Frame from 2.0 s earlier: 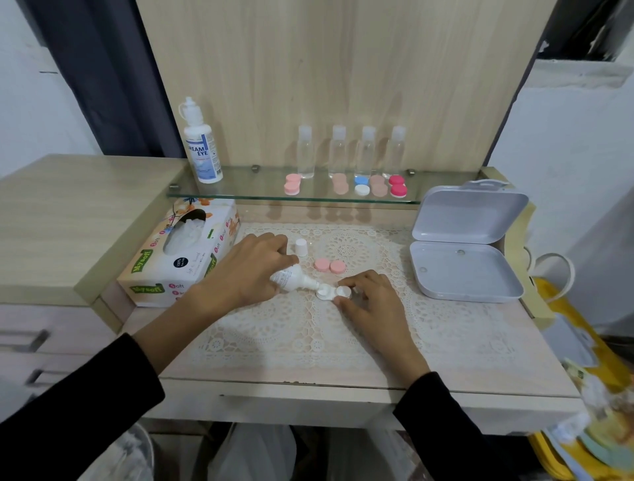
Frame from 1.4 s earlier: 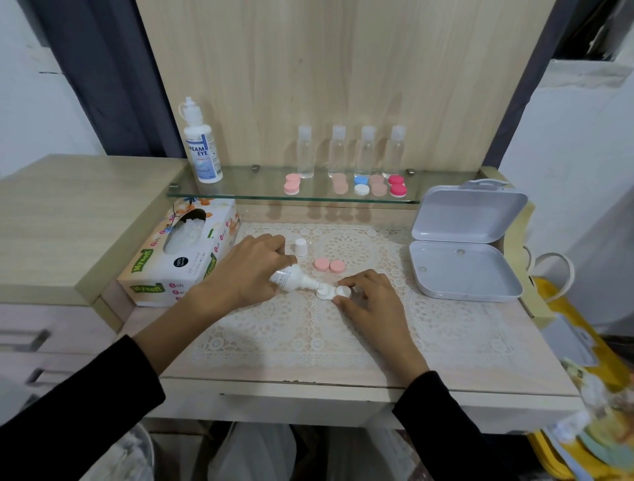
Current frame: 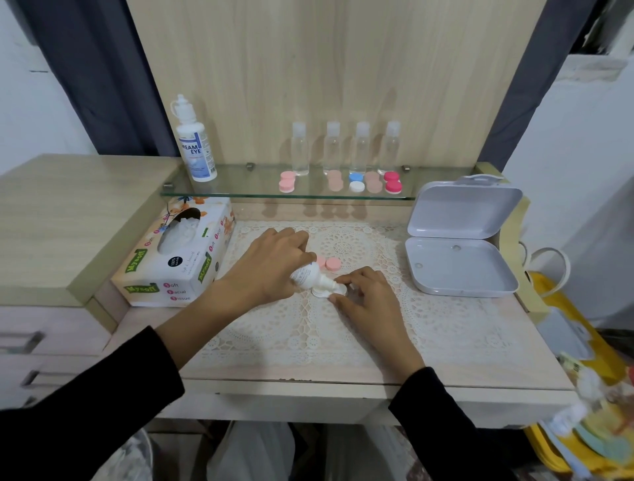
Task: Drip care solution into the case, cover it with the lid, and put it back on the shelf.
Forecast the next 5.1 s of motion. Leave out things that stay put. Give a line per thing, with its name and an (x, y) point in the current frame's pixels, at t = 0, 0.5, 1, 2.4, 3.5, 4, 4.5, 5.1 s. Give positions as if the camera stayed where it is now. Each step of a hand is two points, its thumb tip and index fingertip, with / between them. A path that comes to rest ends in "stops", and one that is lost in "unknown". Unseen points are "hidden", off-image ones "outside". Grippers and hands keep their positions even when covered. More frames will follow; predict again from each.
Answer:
small white dropper bottle: (306, 276) (305, 277) (252, 252) stops
pink lens case lid: (320, 260) (320, 260) (320, 260) (319, 267) (315, 271) (320, 288) stops
left hand: (295, 284)/(305, 263) (296, 286)/(309, 261) (274, 263)/(250, 238) (314, 269)/(319, 251) (317, 271)/(322, 262) (326, 291)/(331, 279) (321, 295)/(334, 273) (325, 297)/(328, 269)

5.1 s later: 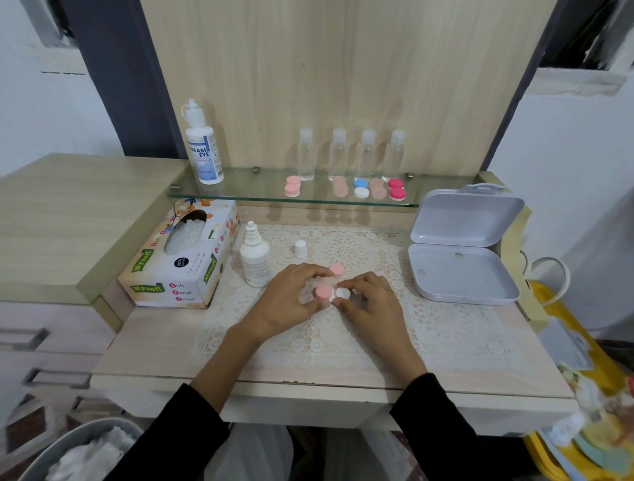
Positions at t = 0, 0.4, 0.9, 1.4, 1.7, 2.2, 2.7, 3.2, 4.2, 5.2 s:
pink lens case lid: (337, 269) (337, 269) (337, 269) (337, 269) (337, 269) (335, 269) (342, 290) stops
left hand: (329, 301)/(332, 273) (328, 300)/(333, 282) (331, 299)/(327, 286) (328, 300)/(329, 287) (327, 298)/(329, 283) stops
right hand: (334, 294)/(337, 283) (333, 294)/(337, 283) (334, 295)/(336, 284) (333, 297)/(335, 284) (333, 298)/(335, 286) (342, 275)/(328, 266) (337, 297)/(334, 289) (328, 299)/(332, 286) (336, 300)/(338, 291) (332, 298)/(337, 290)

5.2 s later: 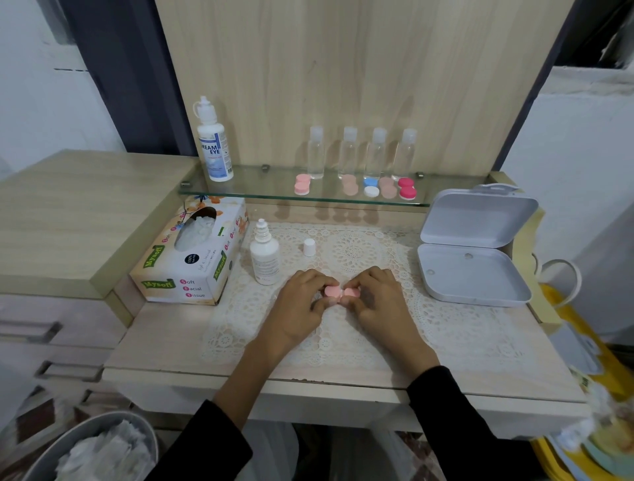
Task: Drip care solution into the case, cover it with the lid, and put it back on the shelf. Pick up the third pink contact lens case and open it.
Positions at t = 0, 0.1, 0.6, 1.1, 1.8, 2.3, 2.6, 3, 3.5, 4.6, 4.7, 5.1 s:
white lens case base: (342, 298) (343, 297) (343, 297) (349, 286) (347, 259) (330, 191) stops
pink lens case lid: (333, 292) (334, 291) (333, 291) (342, 278) (344, 249) (329, 182) stops
pink lens case lid: (351, 292) (351, 291) (352, 292) (358, 286) (353, 261) (330, 192) (328, 184) stops
clear lens case base: (350, 187) (350, 187) (350, 187) (350, 187) (350, 187) hidden hidden hidden hidden (341, 291) stops
beige-pink lens case lid: (349, 180) (349, 180) (349, 180) (349, 180) (349, 180) hidden hidden hidden hidden (332, 288) stops
beige-pink lens case lid: (350, 188) (350, 188) (350, 188) (350, 188) (350, 188) hidden hidden hidden hidden (351, 289) stops
left hand: (334, 297)/(337, 281) (335, 296)/(337, 280) (334, 297)/(336, 281) (334, 294)/(324, 267) (332, 294)/(324, 268) (333, 294)/(324, 271) (332, 293)/(324, 271) (331, 292)/(323, 272) (331, 292)/(322, 272) (336, 293)/(335, 273) (334, 290)/(336, 275) (338, 291)/(332, 282)
right hand: (341, 297)/(346, 289) (340, 297)/(346, 289) (340, 297)/(344, 290) (351, 290)/(353, 283) (347, 267)/(351, 259) (330, 194)/(338, 190) (328, 186)/(337, 183) (331, 184)/(346, 179) (348, 186)/(349, 182) (353, 294)/(340, 274) (354, 294)/(340, 275) (359, 297)/(344, 278)

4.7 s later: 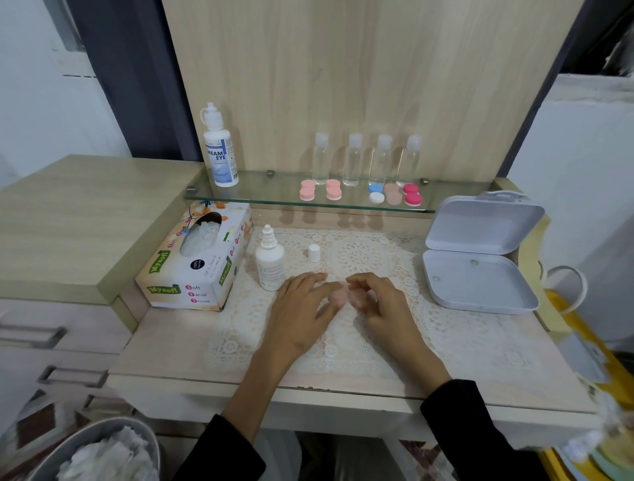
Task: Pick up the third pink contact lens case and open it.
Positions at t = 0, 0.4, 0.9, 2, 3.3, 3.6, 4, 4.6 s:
beige-pink lens case lid: (338, 296) (340, 295) (338, 294) (340, 294) (339, 294) (329, 282) (334, 273) (334, 274)
left hand: (340, 297)/(341, 281) (343, 297)/(337, 288) (344, 297)/(343, 279) (352, 299)/(340, 287) (343, 296)/(344, 278) (332, 283)/(336, 268) (326, 279)/(338, 260) (348, 297)/(341, 282)

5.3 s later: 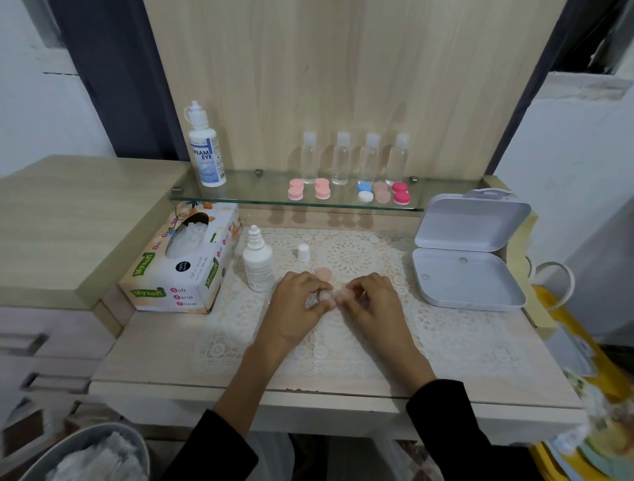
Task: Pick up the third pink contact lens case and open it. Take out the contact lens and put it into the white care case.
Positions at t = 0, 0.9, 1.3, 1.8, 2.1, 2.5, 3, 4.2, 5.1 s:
beige-pink lens case lid: (345, 296) (345, 296) (345, 295) (347, 294) (346, 295) (346, 295) (347, 292) (343, 272) (343, 272)
left hand: (339, 299)/(332, 285) (336, 299)/(332, 284) (336, 299)/(332, 283) (334, 300)/(332, 283) (333, 300)/(331, 283) (335, 300)/(331, 284) (335, 301)/(331, 284) (336, 299)/(331, 282) (333, 293)/(315, 262)
right hand: (337, 294)/(345, 293) (349, 303)/(337, 293) (340, 293)/(351, 292) (335, 296)/(349, 288) (329, 297)/(348, 296) (335, 298)/(343, 280) (336, 300)/(341, 289) (337, 303)/(343, 279) (352, 293)/(359, 288)

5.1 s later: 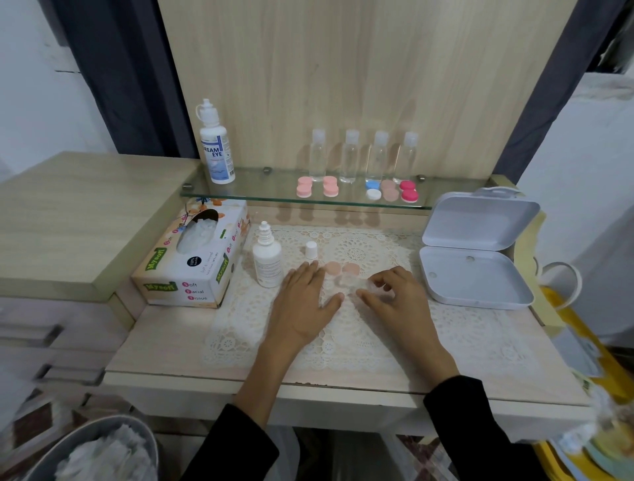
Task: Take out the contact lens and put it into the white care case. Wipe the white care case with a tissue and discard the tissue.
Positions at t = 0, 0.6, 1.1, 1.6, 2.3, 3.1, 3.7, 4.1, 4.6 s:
contact lens: (433, 275) (433, 275) (433, 275) (442, 263) (364, 280) hidden hidden hidden hidden
left hand: (341, 290)/(323, 259) (341, 290)/(323, 260) (341, 289)/(323, 260) (340, 288)/(322, 260) (331, 288)/(324, 261) (321, 287)/(329, 272) (244, 256)/(267, 250) (198, 237)/(207, 226) (201, 231)/(204, 224)
right hand: (359, 289)/(366, 285) (451, 270)/(462, 261) (463, 276)/(462, 271) (442, 261)/(449, 258) (362, 276)/(367, 284) (349, 301)/(358, 278) (361, 294)/(359, 278) (376, 295)/(368, 277) (377, 294)/(368, 280)

